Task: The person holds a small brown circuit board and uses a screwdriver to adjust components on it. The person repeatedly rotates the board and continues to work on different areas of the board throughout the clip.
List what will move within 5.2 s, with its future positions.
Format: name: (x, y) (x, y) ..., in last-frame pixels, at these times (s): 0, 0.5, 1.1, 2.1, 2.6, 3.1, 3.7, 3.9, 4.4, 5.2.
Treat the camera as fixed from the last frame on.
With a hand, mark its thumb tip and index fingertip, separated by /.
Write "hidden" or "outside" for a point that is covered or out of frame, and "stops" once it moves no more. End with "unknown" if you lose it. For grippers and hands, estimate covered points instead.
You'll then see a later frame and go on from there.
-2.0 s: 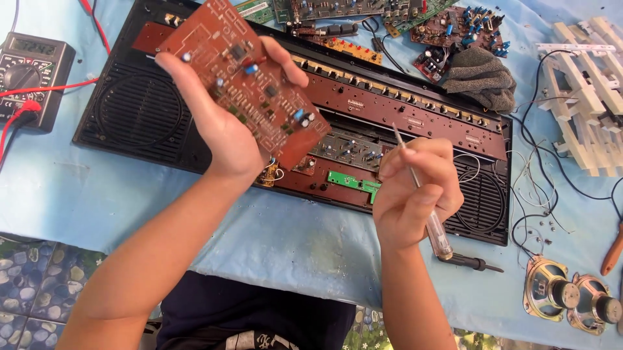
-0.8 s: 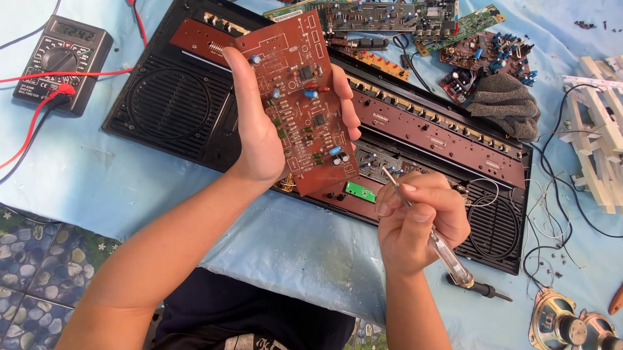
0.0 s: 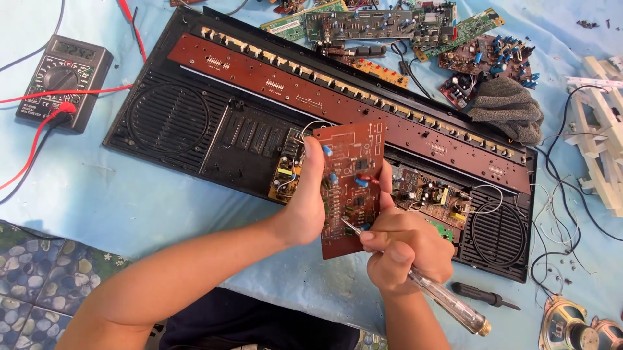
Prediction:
small brown circuit board: (350, 189) (351, 189) (283, 111) (300, 121) (327, 149) (346, 182) (345, 186) stops
clear-handled tester screwdriver: (415, 276) (409, 276) (452, 252) (430, 260) (415, 260) (404, 274) (402, 279) (398, 278) (392, 277) (392, 274)
left hand: (304, 137)/(380, 186) (307, 133)/(381, 186) (195, 105)/(303, 85) (227, 94)/(331, 101) (261, 104)/(361, 145) (295, 131)/(376, 176) (290, 136)/(377, 183) (291, 138)/(377, 185) (300, 140)/(378, 182) (301, 144)/(375, 188)
right hand: (404, 239)/(372, 242) (386, 235)/(363, 245) (469, 234)/(432, 217) (434, 235)/(395, 225) (410, 235)/(384, 230) (386, 231)/(365, 242) (381, 231)/(362, 245) (372, 228)/(356, 242) (359, 233)/(348, 245) (366, 232)/(348, 246)

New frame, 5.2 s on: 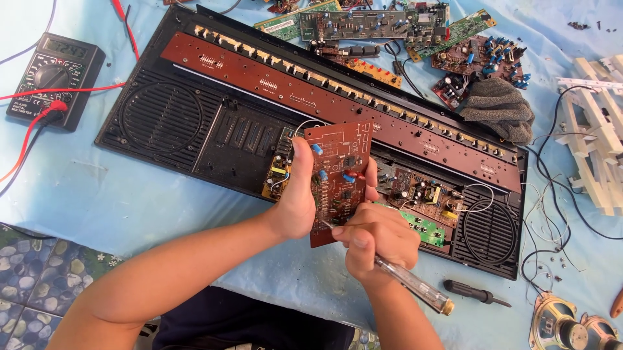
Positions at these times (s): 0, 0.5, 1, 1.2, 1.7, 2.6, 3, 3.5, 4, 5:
small brown circuit board: (338, 183) (337, 182) (338, 181) (336, 177) (253, 92) (321, 102) (274, 73) (192, 67) (271, 120) (284, 131)
clear-handled tester screwdriver: (386, 265) (388, 263) (391, 261) (410, 257) (422, 200) (428, 207) (420, 194) (422, 186) (351, 180) (366, 186)
left hand: (293, 138)/(367, 181) (287, 129)/(370, 166) (286, 133)/(373, 169) (281, 127)/(368, 167) (164, 105)/(282, 65) (231, 47)/(378, 97) (162, 51)/(320, 32) (86, 115)/(218, 25) (174, 121)/(305, 92) (188, 124)/(312, 101)
right hand: (359, 224)/(342, 240) (368, 225)/(342, 232) (365, 222)/(342, 232) (427, 266)/(361, 232) (417, 192)/(421, 162) (429, 233)/(433, 166) (399, 180)/(433, 168) (394, 198)/(442, 159) (353, 194)/(367, 182) (369, 186)/(381, 183)

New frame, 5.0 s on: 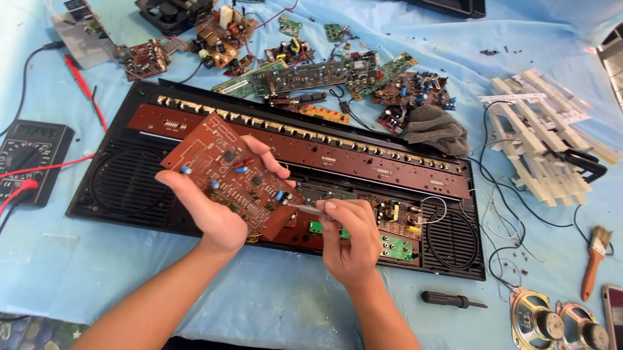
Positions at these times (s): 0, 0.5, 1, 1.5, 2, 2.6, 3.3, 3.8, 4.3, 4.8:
small brown circuit board: (234, 177) (231, 175) (224, 173) (209, 171) (210, 176) (207, 183) (206, 183) (208, 184) (202, 187) (202, 185)
clear-handled tester screwdriver: (319, 213) (335, 203) (301, 214) (312, 218) (287, 224) (282, 234) (281, 237) (283, 237) (279, 239) (276, 240)
left hand: (149, 183)/(255, 149) (150, 175)/(249, 147) (141, 168)/(243, 143) (129, 172)/(235, 141) (130, 187)/(228, 147) (122, 209)/(222, 156) (123, 204)/(222, 159) (123, 206)/(225, 160) (115, 213)/(221, 163) (115, 207)/(216, 161)
right hand: (323, 213)/(329, 208) (331, 210)/(341, 197) (309, 222)/(311, 209) (316, 223)/(322, 214) (294, 232)/(297, 218) (292, 237)/(280, 232) (291, 238)/(280, 237) (294, 241)/(282, 237) (285, 249)/(279, 237) (289, 242)/(278, 242)

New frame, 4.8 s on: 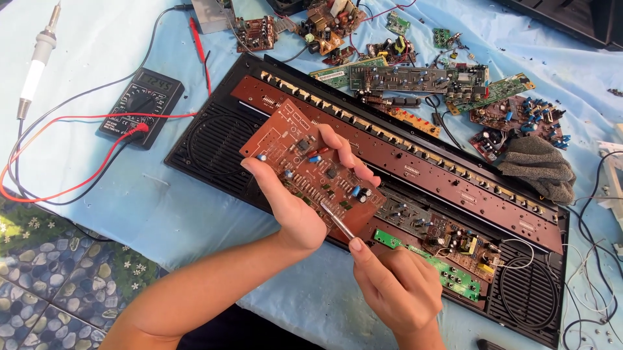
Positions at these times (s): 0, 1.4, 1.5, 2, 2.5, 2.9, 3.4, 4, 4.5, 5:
small brown circuit board: (312, 169) (335, 176) (337, 176) (356, 181) (371, 198) (366, 191) (310, 158) (311, 161) stops
clear-handled tester screwdriver: (354, 240) (378, 235) (378, 236) (373, 238) (373, 248) (373, 246) (357, 229) (351, 231) stops
left hand: (235, 169)/(331, 149) (280, 174)/(372, 160) (285, 175)/(374, 160) (333, 203)/(388, 167) (364, 243)/(392, 175) (356, 226)/(390, 170) (233, 153)/(328, 130) (237, 158)/(328, 137) (239, 161)/(328, 140) (238, 168)/(328, 141)
right hand: (365, 246)/(358, 243) (380, 247)/(386, 232) (381, 248)/(385, 235) (380, 254)/(378, 237) (384, 264)/(376, 244) (382, 263)/(375, 243) (364, 244)/(362, 229) (362, 237)/(353, 230) (362, 237)/(354, 229) (350, 246)/(349, 232)

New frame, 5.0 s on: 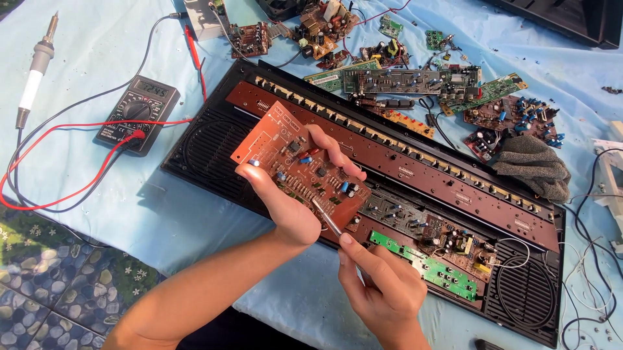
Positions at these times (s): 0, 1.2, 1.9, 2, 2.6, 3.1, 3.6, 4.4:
small brown circuit board: (302, 170) (311, 170) (312, 171) stops
clear-handled tester screwdriver: (345, 238) (351, 238) (351, 237) (351, 237) (355, 236) (356, 236) (354, 237) (360, 234)
left hand: (231, 177)/(320, 148) (237, 161)/(330, 148) (242, 156)/(330, 149) (243, 157)/(331, 148) (248, 154)/(336, 148) (247, 154)/(334, 147) (243, 153)/(332, 145) (248, 156)/(338, 147)
right hand: (347, 251)/(345, 237) (361, 242)/(352, 237) (350, 250)/(351, 235) (351, 250)/(352, 235) (353, 248)/(355, 234) (355, 247)/(357, 233) (355, 247)/(357, 235) (364, 243)/(366, 231)

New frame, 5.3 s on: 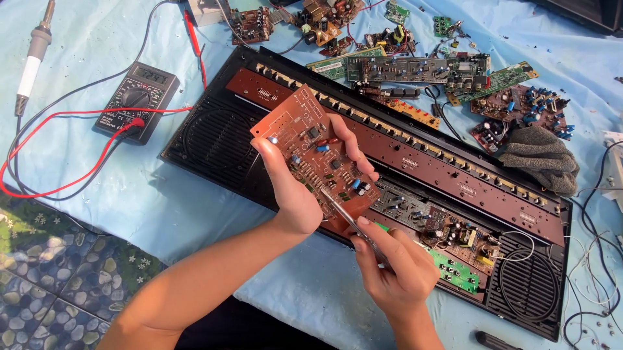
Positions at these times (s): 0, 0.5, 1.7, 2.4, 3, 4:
small brown circuit board: (316, 157) (317, 157) (310, 153) (312, 157) (323, 163) (350, 148)
clear-handled tester screwdriver: (356, 227) (354, 232) (349, 225) (359, 228) (365, 224) (366, 216)
left hand: (248, 149)/(341, 137) (247, 159)/(340, 139) (245, 161)/(331, 134) (245, 156)/(333, 137) (264, 168)/(353, 146) (325, 122)/(375, 151)
right hand: (357, 236)/(364, 223) (354, 239)/(356, 226) (350, 234)/(352, 219) (360, 235)/(363, 223) (370, 235)/(373, 218) (371, 222)/(371, 216)

